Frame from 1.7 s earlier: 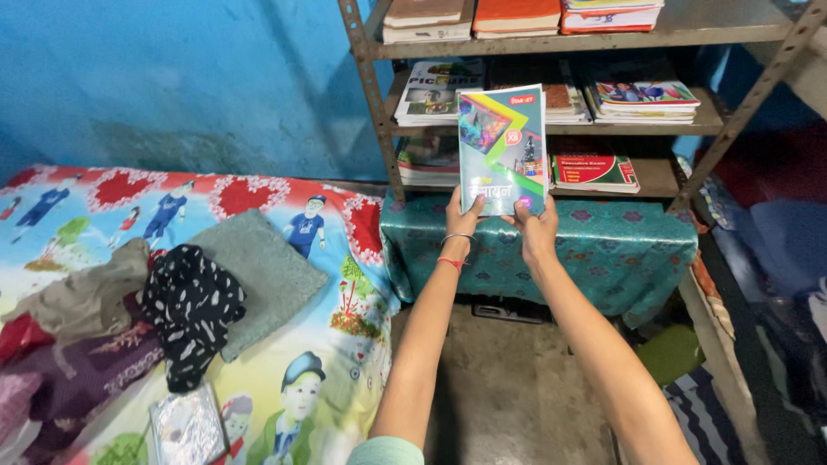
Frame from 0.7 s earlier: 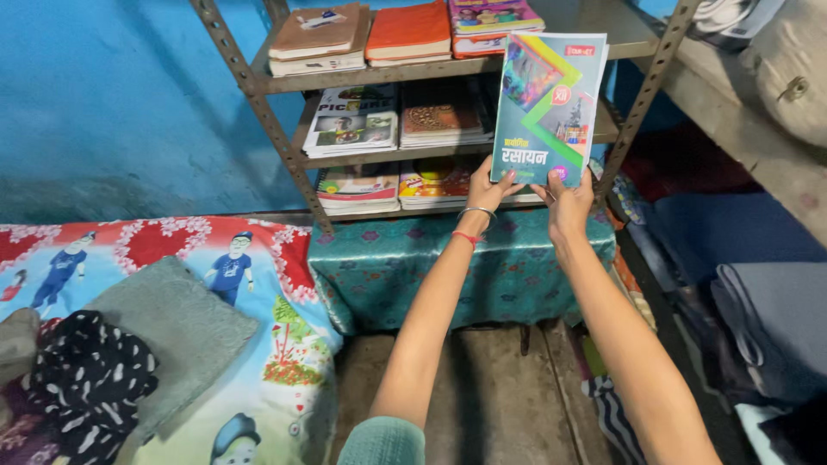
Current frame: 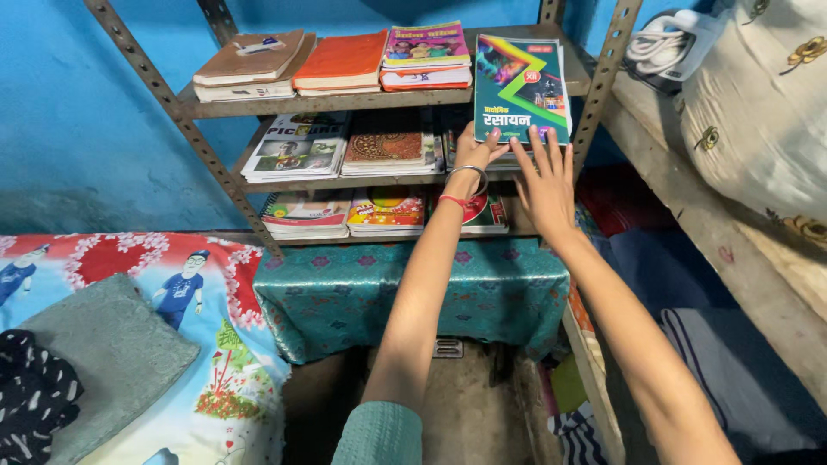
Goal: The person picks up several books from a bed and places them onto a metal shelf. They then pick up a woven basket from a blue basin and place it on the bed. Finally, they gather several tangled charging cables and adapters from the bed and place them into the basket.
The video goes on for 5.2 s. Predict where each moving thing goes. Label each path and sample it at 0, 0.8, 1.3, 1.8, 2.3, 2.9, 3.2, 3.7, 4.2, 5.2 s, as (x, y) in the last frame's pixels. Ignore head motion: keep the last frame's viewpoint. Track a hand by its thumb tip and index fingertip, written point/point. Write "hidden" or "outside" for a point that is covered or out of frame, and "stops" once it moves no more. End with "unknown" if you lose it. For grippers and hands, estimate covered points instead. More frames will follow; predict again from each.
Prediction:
green chemistry textbook: (521, 89) (520, 69) (509, 63) (509, 63) (509, 63) (509, 63) hidden hidden hidden hidden
left hand: (499, 129)/(497, 118) (489, 129)/(505, 85) (483, 124)/(506, 81) (489, 144)/(492, 108) (435, 207)/(420, 169) (347, 228)/(322, 193) (301, 239)/(273, 205) (253, 252)/(220, 222) (223, 276)/(185, 250) (119, 379)/(60, 368)
right hand: (519, 182)/(513, 140) (539, 130)/(521, 87) (545, 128)/(523, 82) (533, 159)/(520, 99) (448, 195)/(451, 155) (358, 229)/(355, 191) (311, 245)/(305, 207) (262, 255)/(252, 215) (238, 278)/(223, 242) (152, 379)/(127, 344)

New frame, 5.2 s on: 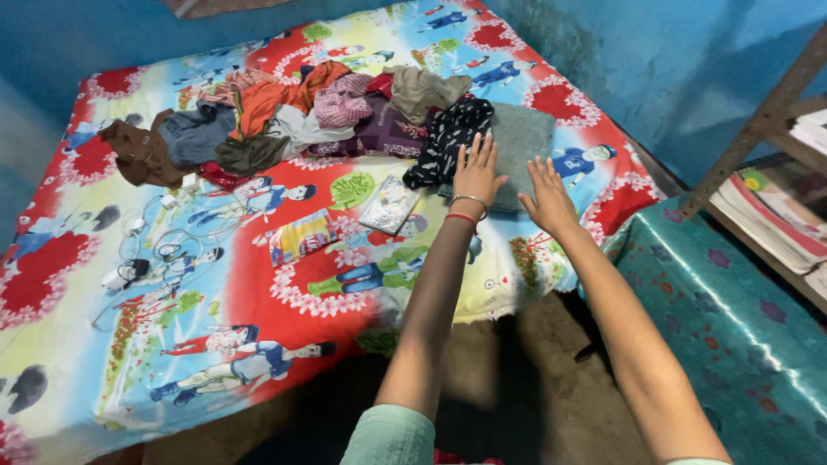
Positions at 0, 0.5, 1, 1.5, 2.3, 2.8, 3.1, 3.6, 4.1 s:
grey newspaper-covered notebook with yellow label: (389, 204) (389, 204) (389, 204) (389, 204) (389, 204) (388, 193) (388, 199) (396, 192) (437, 167)
left hand: (506, 179)/(493, 143) (451, 186)/(436, 156) (397, 202)/(383, 177) (376, 227)/(376, 206) (374, 247)/(379, 232) (382, 265)/(382, 241) (376, 248)/(368, 236) (383, 218)/(387, 217) (419, 193)/(421, 191)
right hand: (520, 197)/(531, 162) (475, 206)/(484, 174) (421, 209)/(426, 182) (404, 225)/(406, 203) (390, 235)/(398, 218) (398, 222)/(402, 227) (403, 227)/(407, 223) (421, 225)/(427, 215) (460, 204)/(469, 192)

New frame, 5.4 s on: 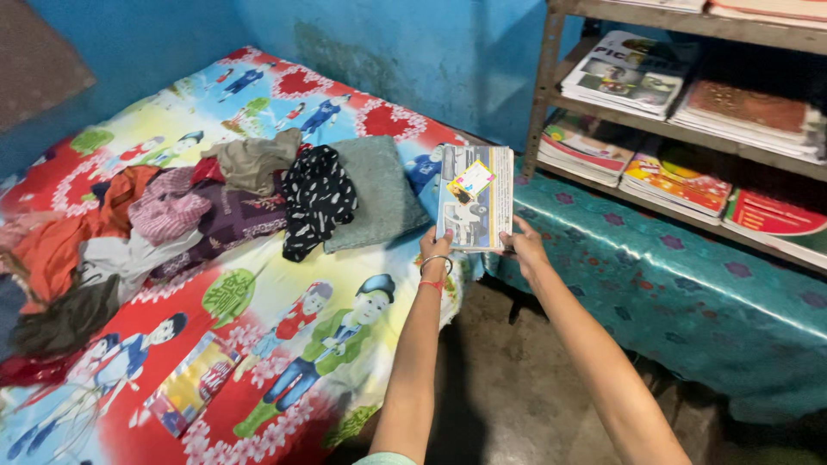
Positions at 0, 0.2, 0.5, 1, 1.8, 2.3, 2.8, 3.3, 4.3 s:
grey newspaper-covered notebook with yellow label: (474, 198) (500, 197) (539, 196) (596, 197) (724, 207) outside outside outside outside
left hand: (450, 229)/(452, 225) (475, 228)/(475, 224) (510, 229)/(510, 220) (562, 231)/(564, 225) (676, 239)/(677, 231) (768, 228)/(768, 217) outside outside outside
right hand: (501, 235)/(507, 216) (527, 236)/(534, 216) (565, 238)/(573, 219) (625, 246)/(635, 224) (745, 269)/(764, 247) outside outside outside outside

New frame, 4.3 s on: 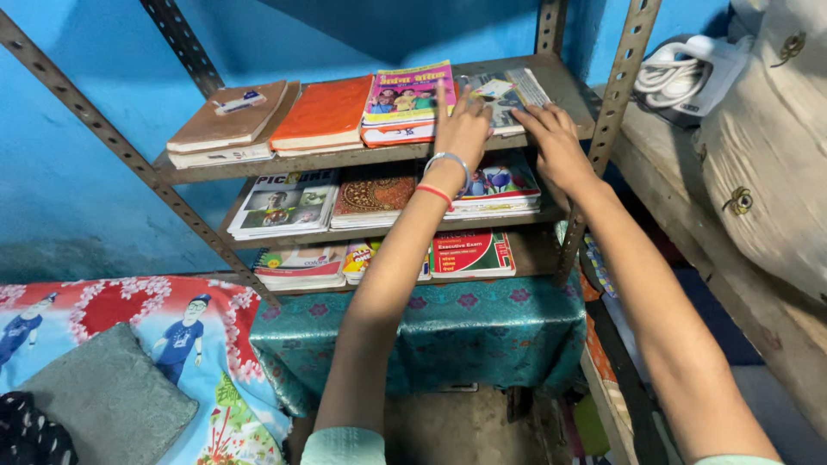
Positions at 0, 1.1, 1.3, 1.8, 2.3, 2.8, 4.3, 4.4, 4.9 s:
grey newspaper-covered notebook with yellow label: (507, 99) (491, 104) (491, 107) (480, 95) (480, 95) (480, 95) hidden hidden hidden
left hand: (489, 132)/(486, 112) (478, 135)/(467, 130) (477, 142)/(467, 117) (461, 201)/(457, 154) (432, 237)/(420, 187) (374, 259)/(355, 215) (174, 328)/(134, 294) (170, 331)/(126, 299) (126, 358)/(73, 335)
right hand: (545, 150)/(514, 109) (520, 128)/(539, 109) (518, 140)/(533, 109) (505, 183)/(523, 136) (450, 221)/(466, 182) (385, 248)/(397, 208) (175, 319)/(181, 277) (167, 322)/(172, 280) (129, 352)/(130, 309)

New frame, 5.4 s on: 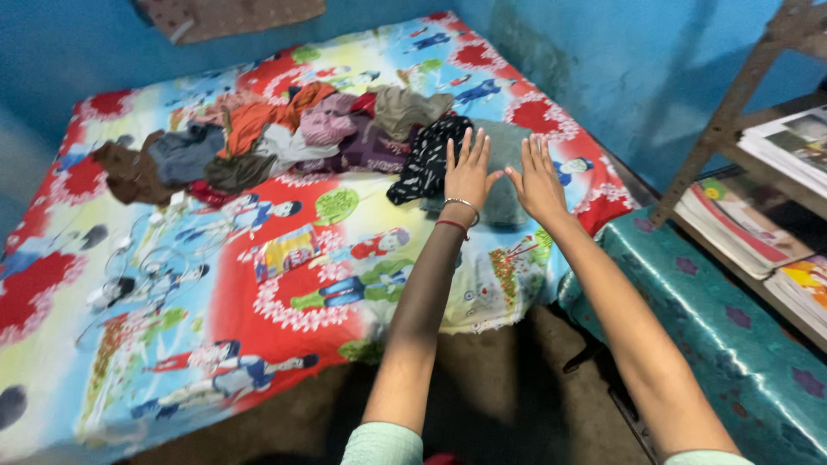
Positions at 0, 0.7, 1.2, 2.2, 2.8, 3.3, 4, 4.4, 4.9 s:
book with yellow corn chips wrapper cover: (287, 253) (287, 253) (287, 253) (287, 253) (287, 253) (280, 251) (297, 242) (328, 222) (378, 192)
left hand: (501, 174)/(486, 137) (394, 193)/(374, 165) (328, 217)/(309, 195) (315, 275)/(303, 257) (307, 270)/(307, 275) (303, 262)/(305, 272) (304, 255)/(308, 252) (327, 239)/(328, 235) (373, 217)/(368, 201)
right hand: (507, 171)/(527, 141) (409, 187)/(421, 159) (351, 206)/(361, 182) (334, 261)/(333, 247) (313, 267)/(315, 248) (310, 279)/(311, 275) (331, 243)/(334, 243) (356, 229)/(358, 228) (407, 212)/(410, 209)

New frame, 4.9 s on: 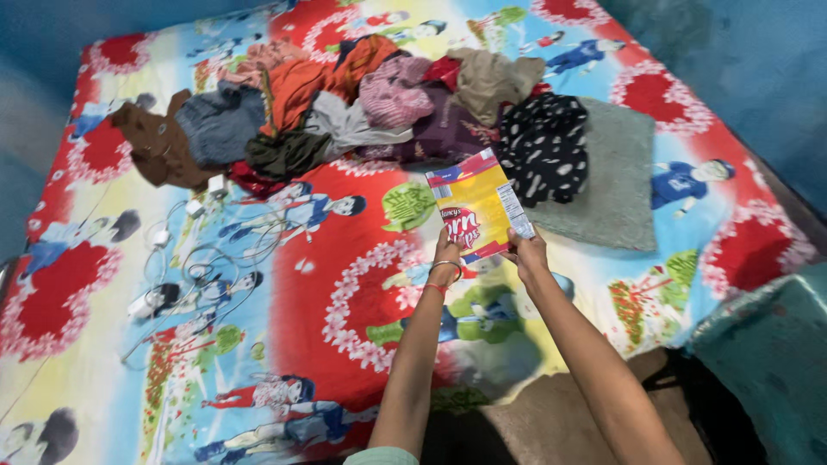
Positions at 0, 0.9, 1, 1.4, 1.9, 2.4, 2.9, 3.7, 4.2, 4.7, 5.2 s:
book with yellow corn chips wrapper cover: (478, 207) (631, 214) (652, 218) (740, 243) outside outside outside outside hidden hidden hidden
left hand: (465, 233)/(457, 212) (596, 250)/(595, 228) (617, 249)/(616, 226) (692, 272)/(699, 245) (804, 320)/(819, 293) outside outside outside outside unknown
right hand: (509, 230)/(511, 224) (667, 262)/(673, 251) (687, 267)/(695, 256) (776, 303)/(782, 294) outside outside outside outside unknown

